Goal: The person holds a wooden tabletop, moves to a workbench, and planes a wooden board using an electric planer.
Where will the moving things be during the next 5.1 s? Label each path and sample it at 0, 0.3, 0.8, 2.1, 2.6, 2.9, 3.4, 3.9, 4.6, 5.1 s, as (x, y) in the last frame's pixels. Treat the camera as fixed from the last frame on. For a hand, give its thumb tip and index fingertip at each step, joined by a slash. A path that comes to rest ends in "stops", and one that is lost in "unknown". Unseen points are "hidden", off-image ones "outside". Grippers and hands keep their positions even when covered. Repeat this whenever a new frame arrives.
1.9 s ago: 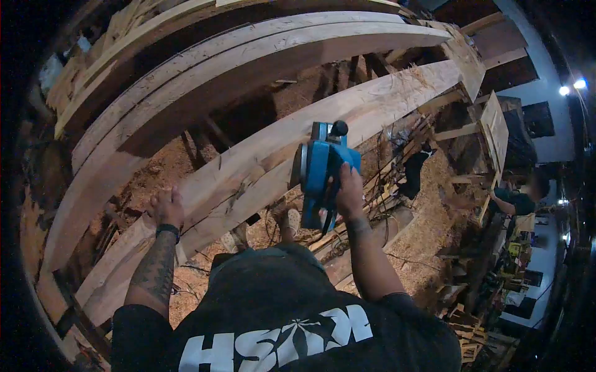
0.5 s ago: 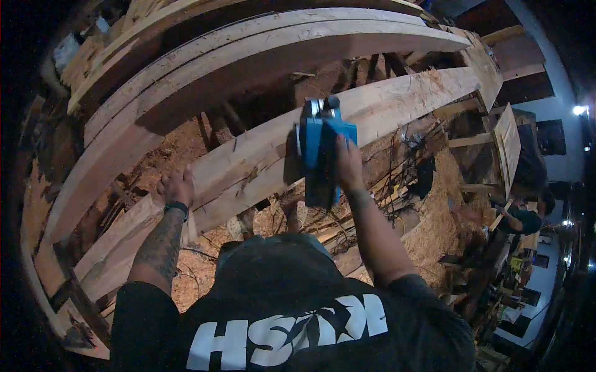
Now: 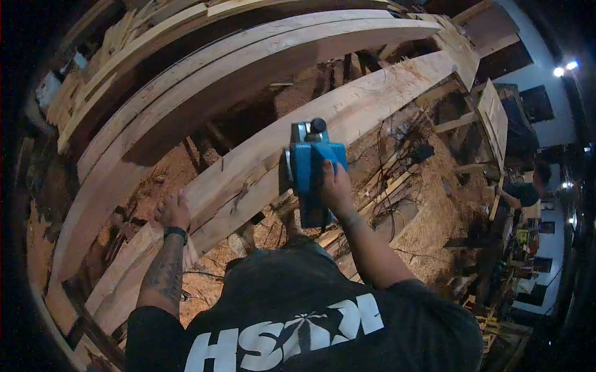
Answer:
blue electric planer with power cord: (315, 167) (319, 121) (348, 105) (361, 115) (347, 147) (347, 112) (334, 162) (334, 125) (350, 111) (359, 84)
left hand: (182, 195)/(169, 196) (181, 194)/(167, 193) (260, 152)/(242, 137) stops
right hand: (326, 158)/(324, 165) (330, 103)/(328, 114) (362, 84)/(359, 95) (380, 99)/(376, 109) (367, 142)/(358, 148) (364, 92)/(358, 103) (350, 160)/(345, 165) (348, 109)/(346, 121) (364, 100)/(365, 99) (372, 65)/(368, 74)

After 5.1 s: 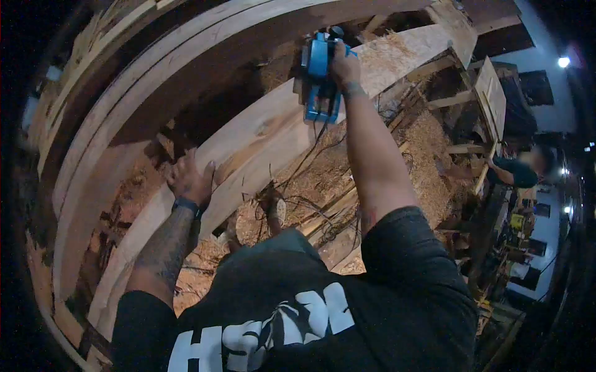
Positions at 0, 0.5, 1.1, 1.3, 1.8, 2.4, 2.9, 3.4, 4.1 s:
blue electric planer with power cord: (325, 69) (332, 112) (347, 120) (343, 89) (351, 129) (353, 98) (365, 52) (376, 83) (385, 73)
left hand: (211, 165)/(193, 148) (210, 166)/(190, 150) (207, 165)/(189, 149) (208, 165)/(190, 149) (208, 164)/(190, 150) (288, 121)/(271, 93) (285, 122)/(272, 91) (284, 121)/(272, 91) (328, 89)/(306, 64)
right hand: (341, 44)/(338, 55) (352, 97)/(346, 108) (363, 108)/(361, 115) (363, 71)/(360, 86) (373, 114)/(366, 120) (376, 83)/(372, 88) (383, 33)/(374, 47) (392, 77)/(387, 82) (396, 67)/(392, 73)

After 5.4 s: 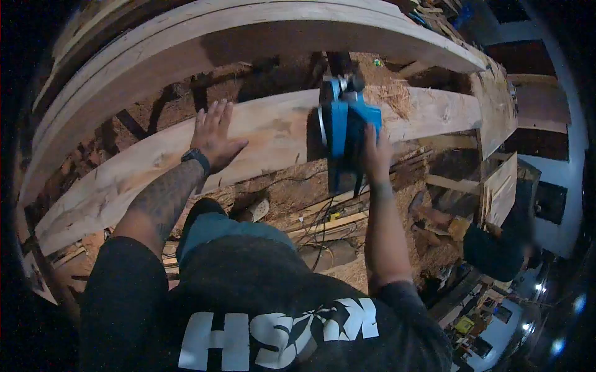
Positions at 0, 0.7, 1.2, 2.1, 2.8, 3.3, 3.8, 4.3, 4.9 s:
blue electric planer with power cord: (346, 128) (298, 118) (286, 153) (353, 117) (387, 130) (390, 97) (396, 98) (404, 119) (411, 121)
left hand: (242, 141)/(229, 103) (236, 133)/(226, 104) (232, 128)/(223, 101) (266, 117)/(252, 89) (294, 120)/(274, 89) unknown
right hand: (365, 128)/(366, 130) (313, 105)/(313, 116) (299, 159)/(304, 159) (360, 105)/(360, 112) (397, 129)/(394, 133) (401, 84)/(398, 92) (411, 88)/(406, 96) (421, 117)/(415, 122) (426, 120)/(421, 124)

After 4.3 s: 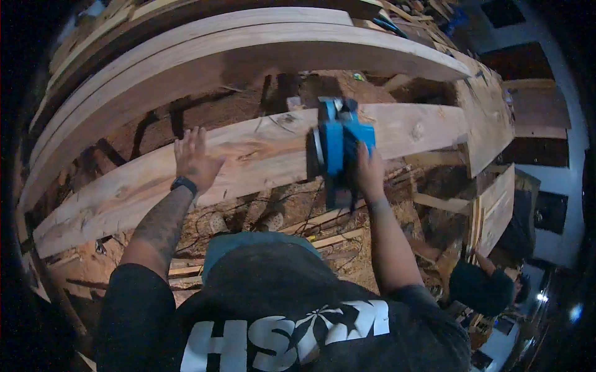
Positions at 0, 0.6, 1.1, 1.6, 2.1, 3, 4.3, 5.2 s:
blue electric planer with power cord: (342, 147) (353, 148) (362, 178) (373, 161) (370, 120) (343, 143) (109, 221) (111, 233)
left hand: (220, 157)/(201, 129) (220, 158)/(201, 128) (219, 158)/(201, 128) (219, 156)/(201, 127) (218, 155)/(201, 129) (221, 155)/(199, 127) (170, 291)/(171, 295) (205, 216)/(203, 217)
right hand: (360, 143)/(360, 148) (369, 145)/(369, 149) (381, 182)/(378, 182) (391, 163)/(392, 158) (392, 107)/(388, 112) (362, 131)/(361, 128) (106, 219)/(113, 211) (113, 229)/(91, 220)

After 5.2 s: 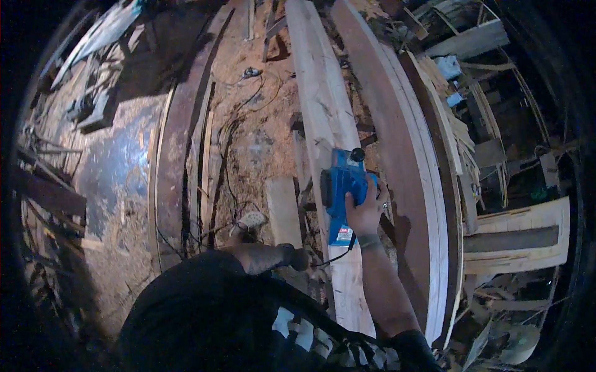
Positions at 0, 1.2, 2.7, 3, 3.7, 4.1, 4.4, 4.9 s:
left hand: (310, 263)/(303, 256) (217, 229)/(214, 226) (299, 35)/(286, 30) unknown

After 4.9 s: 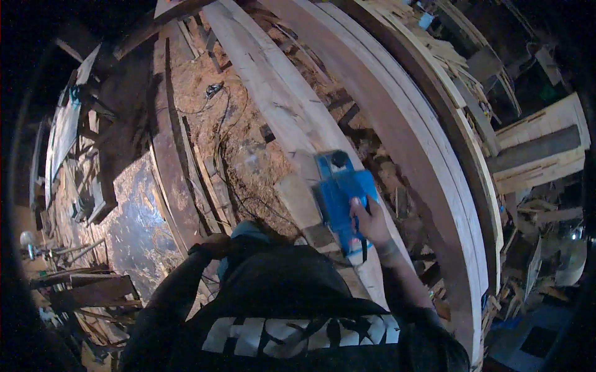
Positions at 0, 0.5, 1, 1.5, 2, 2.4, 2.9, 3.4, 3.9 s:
blue electric planer with power cord: (346, 197) (312, 135) (290, 80) (344, 212) (314, 142) (287, 77) (293, 86) (271, 113) (272, 115)
left hand: (236, 249)/(227, 250) (218, 224)/(204, 231) (201, 216)/(192, 222) (235, 213)/(224, 210) (258, 194)/(252, 194) (274, 73)/(277, 76) (300, 63)/(303, 82) (267, 84)/(267, 104) (273, 86)/(272, 108)
right hand: (353, 199)/(353, 203) (320, 124)/(322, 136) (294, 64)/(293, 75) (359, 224)/(355, 221) (323, 140)/(320, 147) (292, 73)/(295, 79) (371, 226)/(390, 235) (382, 246)/(399, 261) (382, 245)/(399, 260)

